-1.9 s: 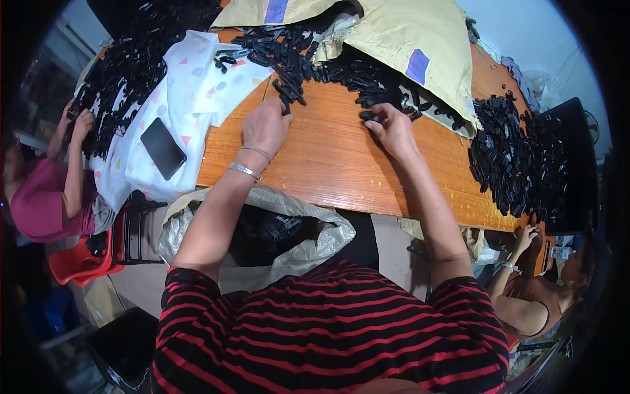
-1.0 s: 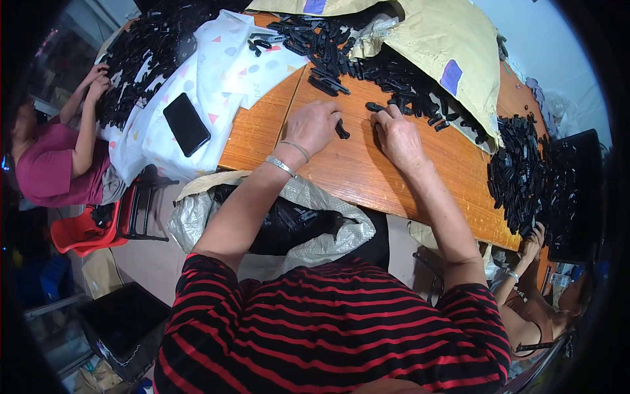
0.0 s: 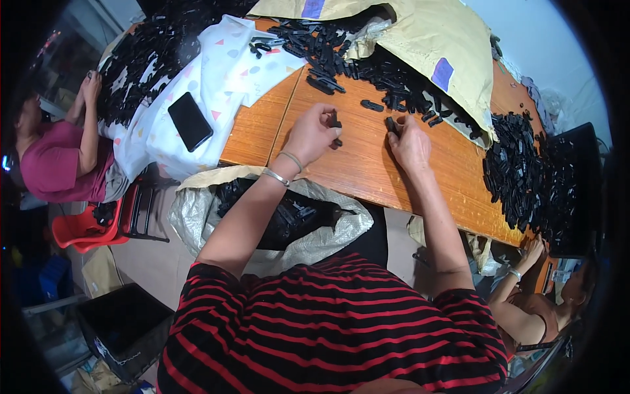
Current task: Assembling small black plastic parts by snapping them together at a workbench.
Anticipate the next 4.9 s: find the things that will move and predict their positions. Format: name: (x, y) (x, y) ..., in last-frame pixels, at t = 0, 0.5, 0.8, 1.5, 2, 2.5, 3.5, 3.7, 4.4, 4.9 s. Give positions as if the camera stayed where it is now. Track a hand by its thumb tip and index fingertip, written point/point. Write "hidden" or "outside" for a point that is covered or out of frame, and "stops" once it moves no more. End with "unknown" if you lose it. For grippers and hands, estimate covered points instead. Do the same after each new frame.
long black plastic part: (335, 129) (330, 120) (327, 121) (316, 127) hidden hidden hidden hidden hidden hidden
short black plastic part: (391, 125) (344, 122) (343, 124) (333, 128) hidden hidden hidden hidden hidden hidden
short black plastic part: (372, 105) (372, 105) (372, 105) (372, 105) (372, 105) (360, 103) (334, 99) (325, 105) (319, 111) (326, 114)
left hand: (338, 130)/(334, 116) (337, 131)/(337, 111) (335, 133)/(336, 110) (325, 137)/(328, 114) (276, 180)/(283, 170) (313, 85)/(317, 84) (312, 104)/(313, 89) (312, 106)/(314, 90) (323, 119)/(308, 89) (329, 122)/(318, 95)
right hand: (390, 130)/(400, 122) (348, 132)/(352, 123) (346, 135)/(351, 125) (328, 139)/(337, 123) (313, 171)/(320, 161) (357, 110)/(368, 107) (336, 107)/(336, 94) (330, 111)/(328, 96) (326, 120)/(323, 105) (334, 120)/(333, 107)

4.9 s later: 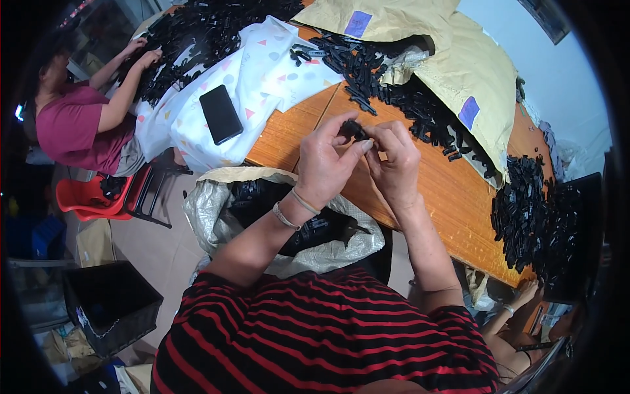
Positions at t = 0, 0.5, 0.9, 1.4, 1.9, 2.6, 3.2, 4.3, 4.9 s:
long black plastic part: hidden hidden hidden (366, 110) (357, 119) (354, 119) (351, 127) hidden hidden
short black plastic part: hidden hidden hidden (414, 133) (386, 128) (364, 127) (356, 136) hidden hidden
long black plastic part: hidden hidden hidden hidden hidden hidden hidden (358, 101) (351, 127)
short black plastic part: hidden hidden hidden hidden hidden hidden hidden (400, 142) (374, 126)
left hand: (362, 142)/(356, 114) (352, 142)/(353, 126) (303, 186)/(307, 179) (356, 108)/(363, 102) (359, 120)/(360, 108) (366, 134)/(363, 105) (360, 142)/(363, 122) (348, 102)/(353, 93) (357, 134)/(362, 122)
right hand: (367, 141)/(369, 129) (346, 149)/(358, 134) (365, 164)/(372, 159) (422, 134)/(418, 125) (386, 135)/(391, 131) (368, 135)/(371, 125) (346, 145)/(360, 135) (406, 146)/(407, 141) (380, 132)/(380, 119)

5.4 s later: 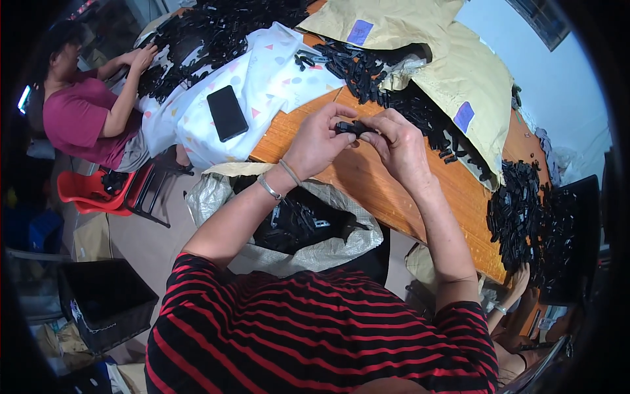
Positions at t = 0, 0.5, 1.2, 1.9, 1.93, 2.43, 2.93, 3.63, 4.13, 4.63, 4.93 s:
long black plastic part: hidden hidden hidden hidden hidden (365, 116) (354, 122) (355, 123) (346, 130) hidden hidden
short black plastic part: hidden hidden hidden hidden hidden (383, 132) (368, 135) (364, 131) (354, 138) hidden hidden
left hand: (353, 135)/(354, 116) (356, 142)/(358, 125) (309, 189)/(316, 185) (349, 95)/(354, 95) (349, 97)/(353, 96) (360, 122)/(355, 112) (359, 128)/(360, 117) (359, 133)/(362, 116) (357, 139)/(358, 124) (325, 147)/(331, 144) (367, 113)/(373, 109)
right hand: (369, 135)/(366, 122) (354, 150)/(362, 134) (322, 202)/(330, 195) (384, 107)/(387, 102) (385, 109)/(388, 104) (385, 127)/(388, 127) (371, 146)/(377, 135) (365, 139)/(371, 134) (350, 147)/(357, 134) (403, 144)/(406, 140) (412, 138)/(414, 131)

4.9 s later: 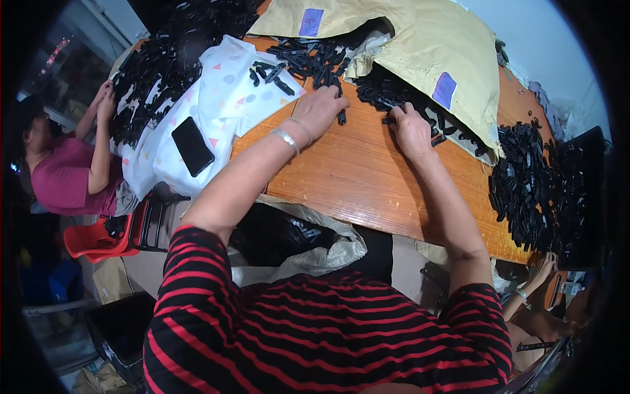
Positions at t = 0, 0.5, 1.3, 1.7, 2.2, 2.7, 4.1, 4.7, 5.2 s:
long black plastic part: (342, 114) (343, 129) (332, 137) (322, 138) (313, 130) (305, 149) hidden hidden hidden
short black plastic part: (390, 119) (383, 142) (346, 133) (337, 136) (329, 134) (325, 149) hidden hidden hidden
long black plastic part: hidden hidden hidden hidden hidden hidden hidden (300, 90) (332, 99)
left hand: (337, 109)/(343, 103) (336, 132)/(334, 124) (337, 145)/(334, 124) (329, 143)/(324, 119) (323, 132)/(319, 111) (315, 153)/(315, 129) (283, 84)/(280, 68) (299, 108)/(301, 92) (324, 98)/(318, 87)
right hand: (394, 123)/(395, 115) (387, 146)/(386, 136) (349, 139)/(348, 126) (346, 140)/(344, 129) (323, 139)/(328, 127) (316, 160)/(325, 150) (349, 160)/(351, 162) stops

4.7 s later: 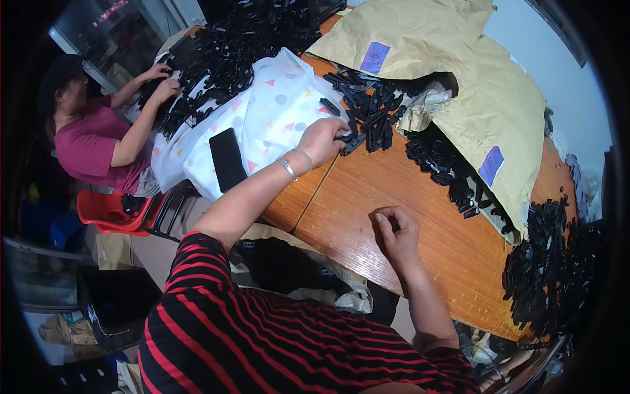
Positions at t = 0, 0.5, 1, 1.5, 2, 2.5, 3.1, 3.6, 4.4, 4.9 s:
long black plastic part: (352, 145) (384, 167) stops
left hand: (343, 146)/(347, 129) (370, 143)/(366, 128) (357, 122)/(357, 115) (363, 124)/(360, 120) (374, 153)/(379, 152) (287, 93)/(292, 83) (342, 128)/(346, 117) (348, 77)/(339, 71) (356, 69)/(358, 60) (364, 50)/(355, 47)

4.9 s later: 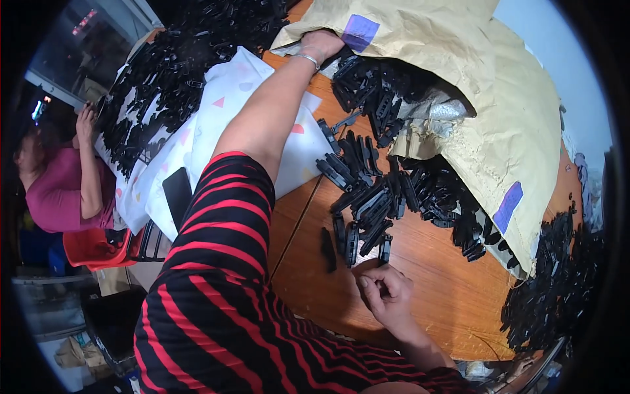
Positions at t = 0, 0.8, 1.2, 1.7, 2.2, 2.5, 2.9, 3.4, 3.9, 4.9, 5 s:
handful of black plastic parts: (366, 87) (358, 80) (376, 94) (363, 126) (350, 151) stops
long black plastic part: hidden hidden hidden hidden (329, 253) (336, 253) (323, 259) (318, 247) (314, 284) (308, 280) (306, 278)
short black plastic part: hidden hidden hidden hidden hidden hidden (429, 222) (432, 229) (332, 279) (338, 274) (328, 281)
left hand: (342, 35)/(331, 32) (374, 34)/(370, 31) (411, 64)/(401, 42) (391, 122)/(398, 92) (335, 226)/(351, 211) (327, 249)/(337, 244) (318, 252)/(320, 251) (316, 246)/(316, 234) (321, 266)/(339, 263) (307, 281)/(316, 262) (306, 282)/(315, 262)
right hand: (360, 278)/(364, 279) (361, 277)/(364, 278) (362, 277)/(364, 277) (362, 257)/(365, 257) (400, 249)/(402, 246) (435, 207)/(438, 196) (431, 230)/(436, 221) (424, 236)/(431, 219) (337, 282)/(343, 271) (332, 284)/(339, 272) (329, 285)/(335, 275)

